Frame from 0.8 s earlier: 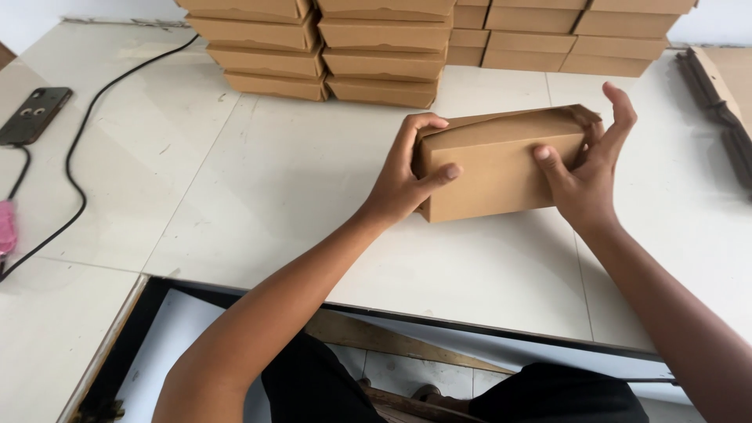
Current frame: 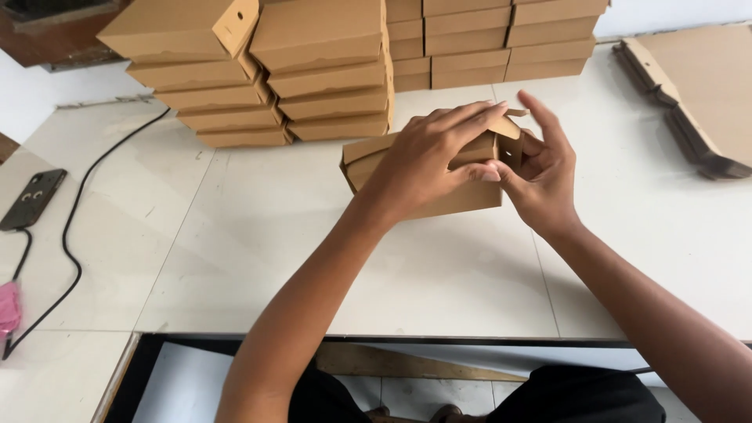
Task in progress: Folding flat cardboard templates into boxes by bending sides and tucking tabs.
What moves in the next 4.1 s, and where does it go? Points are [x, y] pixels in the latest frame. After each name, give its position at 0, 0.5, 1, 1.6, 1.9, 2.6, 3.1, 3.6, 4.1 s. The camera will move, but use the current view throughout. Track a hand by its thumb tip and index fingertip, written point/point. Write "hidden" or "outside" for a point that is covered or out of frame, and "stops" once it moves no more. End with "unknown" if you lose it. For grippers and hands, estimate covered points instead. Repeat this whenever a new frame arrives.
brown cardboard box: [432, 172] [428, 176] [411, 175] [474, 145] [477, 142] [456, 138] [455, 115] [444, 99] [446, 99]
left hand: [504, 177]/[509, 107] [477, 180]/[496, 143] [489, 194]/[491, 158] [485, 190]/[462, 177] [458, 179]/[448, 94] [465, 187]/[464, 144] [423, 155]/[433, 134] [407, 155]/[412, 135] [406, 152]/[409, 135]
right hand: [488, 166]/[524, 97] [497, 154]/[487, 143] [486, 185]/[486, 132] [483, 161]/[481, 159] [476, 174]/[472, 179] [476, 196]/[485, 158] [516, 136]/[511, 126] [490, 123]/[491, 103] [485, 130]/[489, 94]

